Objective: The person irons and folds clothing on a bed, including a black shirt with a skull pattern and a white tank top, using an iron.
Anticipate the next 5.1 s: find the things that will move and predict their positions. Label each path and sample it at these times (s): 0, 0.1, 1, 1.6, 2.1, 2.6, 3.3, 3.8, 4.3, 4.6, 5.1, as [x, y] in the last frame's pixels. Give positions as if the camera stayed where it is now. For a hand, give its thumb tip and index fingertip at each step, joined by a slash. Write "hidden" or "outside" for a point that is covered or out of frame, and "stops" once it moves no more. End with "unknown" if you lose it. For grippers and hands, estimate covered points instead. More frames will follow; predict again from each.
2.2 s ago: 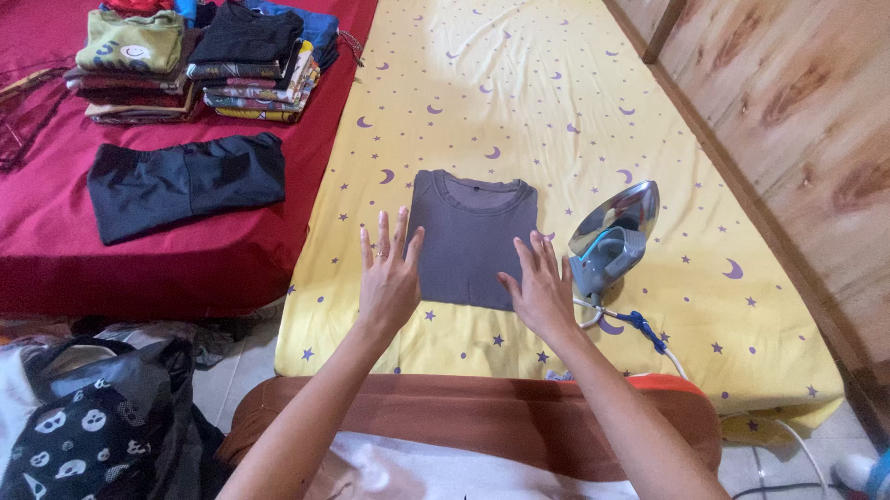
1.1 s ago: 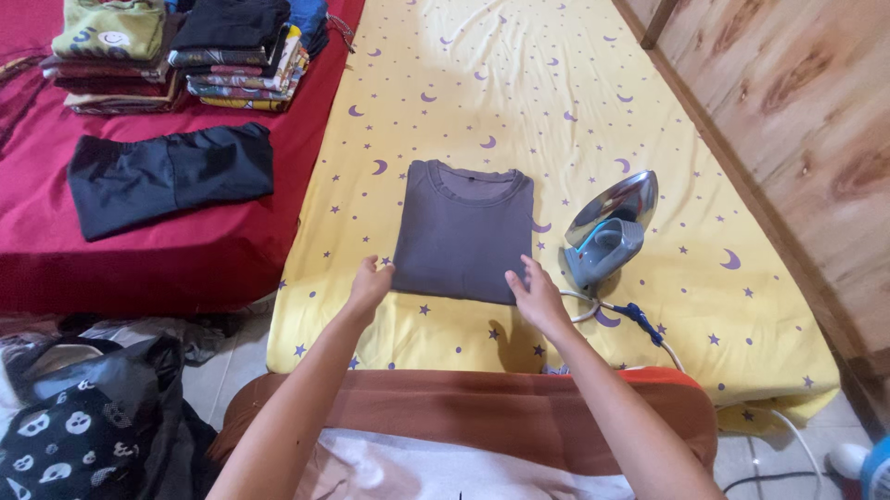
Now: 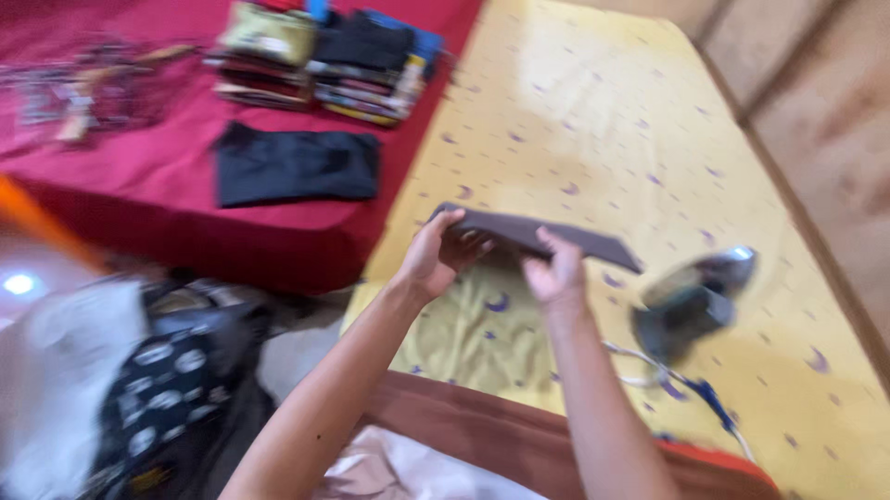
folded grey t-shirt: [528, 233] [504, 204] outside outside outside outside outside hidden hidden hidden hidden
black skull-print shirt with white lining: [118, 382] [118, 382] [118, 382] [118, 382] [118, 382] [136, 404] [402, 96] [559, 185] [529, 265] [530, 252] [541, 281]
left hand: [457, 212]/[467, 214] [408, 194]/[418, 191] unknown
right hand: [542, 231]/[536, 214] [522, 197]/[511, 183] outside outside [91, 392]/[29, 373] [210, 377]/[216, 324] [644, 28]/[616, 14] [770, 58]/[755, 45] [551, 368]/[553, 333] [571, 309]/[570, 307] [614, 275]/[617, 261]

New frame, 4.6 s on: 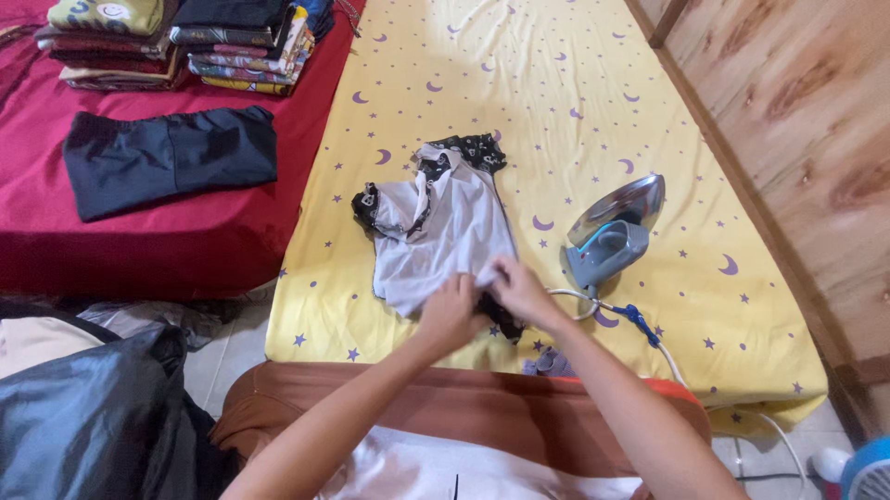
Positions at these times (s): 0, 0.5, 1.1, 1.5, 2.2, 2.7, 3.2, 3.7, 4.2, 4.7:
black skull-print shirt with white lining: [438, 229] [453, 256] [447, 243] [461, 249] [456, 270] [458, 259] [445, 266] [451, 274] [420, 276] [432, 267]
left hand: [484, 328]/[471, 286] [405, 232]/[393, 226] [426, 306]/[420, 293] [399, 253]/[379, 256] [406, 281]/[398, 276] [409, 260]/[415, 259] [415, 241]/[413, 240] [435, 288]/[455, 274] [414, 271]/[374, 217] [402, 270]/[383, 221]
right hand: [489, 277]/[489, 275] [525, 238]/[526, 223] [512, 288]/[513, 280] [554, 225]/[543, 237] [520, 341]/[518, 320] [431, 304]/[446, 282] [459, 259]/[459, 267] [441, 293]/[443, 258] [457, 232]/[439, 194] [503, 209]/[488, 194]

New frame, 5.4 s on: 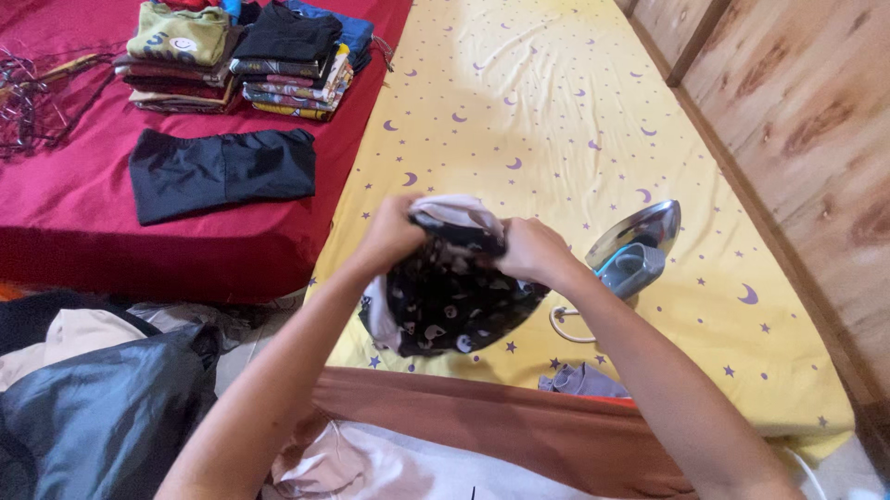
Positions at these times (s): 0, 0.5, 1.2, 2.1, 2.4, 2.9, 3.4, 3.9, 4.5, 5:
black skull-print shirt with white lining: [448, 281] [453, 283] [461, 273] [453, 274] [411, 297] [448, 278] [463, 278] [481, 278] [425, 227] [440, 259]
left hand: [440, 231]/[440, 215] [437, 255]/[427, 233] [434, 237]/[436, 212] [480, 218]/[475, 212] [414, 276]/[413, 255] [424, 244]/[436, 222] [424, 268]/[423, 273] [494, 269]/[495, 247] [341, 172]/[347, 163] [443, 262]/[416, 228]
right hand: [491, 263]/[499, 245] [500, 241]/[475, 218] [505, 250]/[486, 231] [478, 231]/[453, 244] [598, 156]/[596, 188] [485, 232]/[476, 228] [555, 173]/[545, 171] [475, 267]/[465, 253] [580, 168]/[565, 169] [452, 323]/[462, 259]

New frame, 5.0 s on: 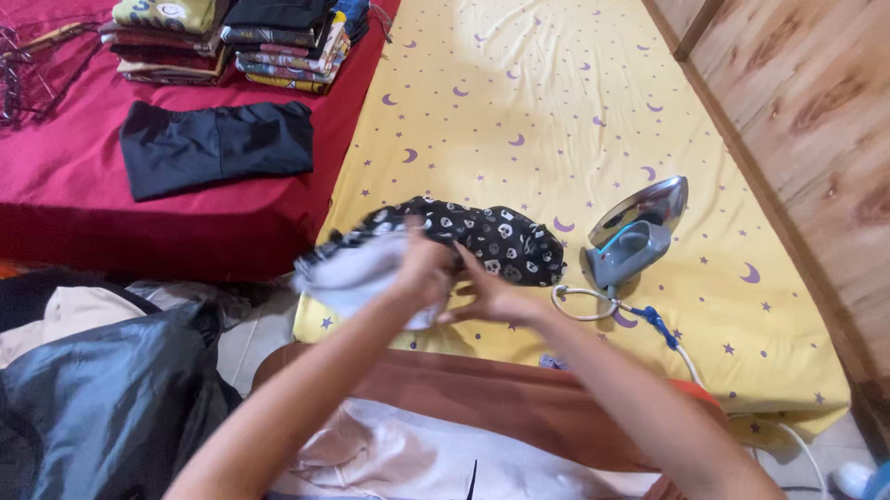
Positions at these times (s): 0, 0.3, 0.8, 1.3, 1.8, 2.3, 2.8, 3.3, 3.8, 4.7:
black skull-print shirt with white lining: [438, 250] [469, 263] [503, 210] [478, 286] [493, 307] [499, 301] [492, 299] [494, 296] [482, 267] [488, 134]
grey and blue iron: [634, 237] [634, 237] [634, 237] [634, 237] [634, 237] [650, 202] [732, 233] [706, 229] stops
left hand: [441, 254]/[413, 218] [440, 238]/[441, 212] [376, 143]/[391, 138] [347, 247]/[372, 235] [434, 242]/[438, 253] [465, 241]/[467, 246] [447, 242]/[456, 247] [452, 236]/[460, 240] [410, 151]/[413, 154] [321, 22]/outside
right hand: [450, 316]/[461, 250] [515, 210]/[499, 198] [641, 111]/[625, 90] [610, 272]/[591, 263] [561, 284]/[567, 284] [639, 252]/[663, 251] [717, 279]/[745, 282] [655, 280]/[687, 277] [604, 195]/[596, 194] [693, 63]/[727, 3]

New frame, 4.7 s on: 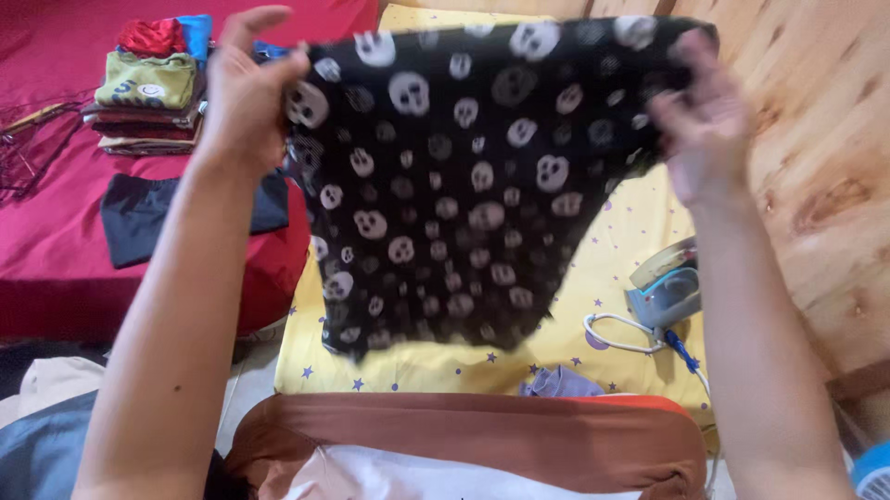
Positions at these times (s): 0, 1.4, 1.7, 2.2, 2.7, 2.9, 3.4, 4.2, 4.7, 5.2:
black skull-print shirt with white lining: [466, 174] [452, 283] [488, 293] [483, 209] [467, 212] [459, 212] [450, 240] [457, 258] [463, 259] [464, 242]
left hand: [299, 68]/[285, 36] [368, 310]/[352, 292] [447, 284]/[451, 245] [368, 227]/[365, 202] [281, 156]/[268, 125] [315, 147]/[307, 123] [327, 294]/[327, 273] [327, 314]/[324, 295] [314, 298]/[320, 284] [388, 283]/[395, 253]
right hand: [659, 104]/[685, 50] [528, 326]/[522, 300] [451, 299]/[414, 212] [635, 98]/[623, 85] [663, 135]/[664, 116] [623, 143]/[612, 126] [576, 311]/[574, 283] [666, 363]/[667, 351] [629, 352]/[620, 332] [573, 308]/[567, 259]

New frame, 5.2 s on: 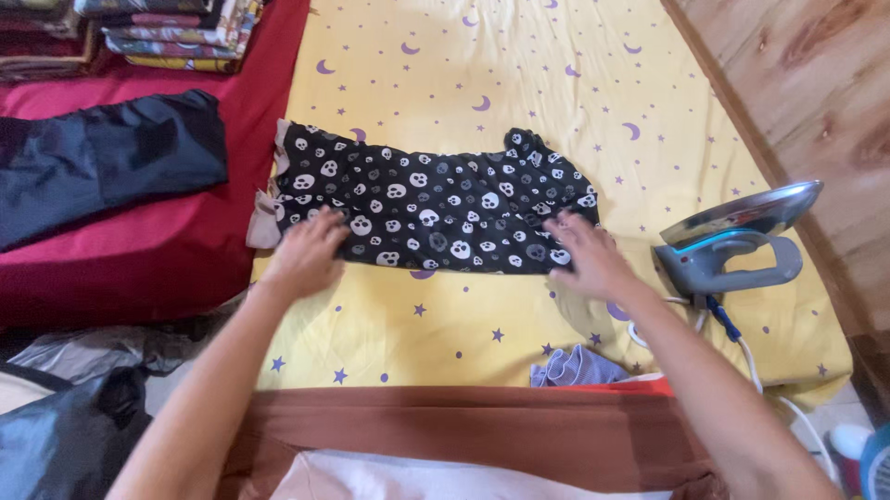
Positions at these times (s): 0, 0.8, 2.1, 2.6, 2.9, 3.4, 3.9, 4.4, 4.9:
black skull-print shirt with white lining: [428, 208] [450, 273] [449, 282] [441, 291] [447, 287] [447, 287] [451, 277] [390, 277] [413, 270]
left hand: [341, 264]/[345, 227] [237, 320]/[242, 318] [288, 251]/[294, 238] [258, 267]/[258, 253] [388, 279]/[372, 250] [355, 288]/[337, 254] [446, 282]/[426, 257] [373, 254]/[410, 247] [392, 271]/[394, 258]
right hand: [557, 275]/[550, 220] [644, 332]/[619, 289] [624, 227]/[615, 217] [636, 314]/[624, 293] [544, 279]/[550, 252] [581, 304]/[596, 303] [606, 258]/[602, 255] [486, 284]/[493, 266] [535, 243]/[542, 245]

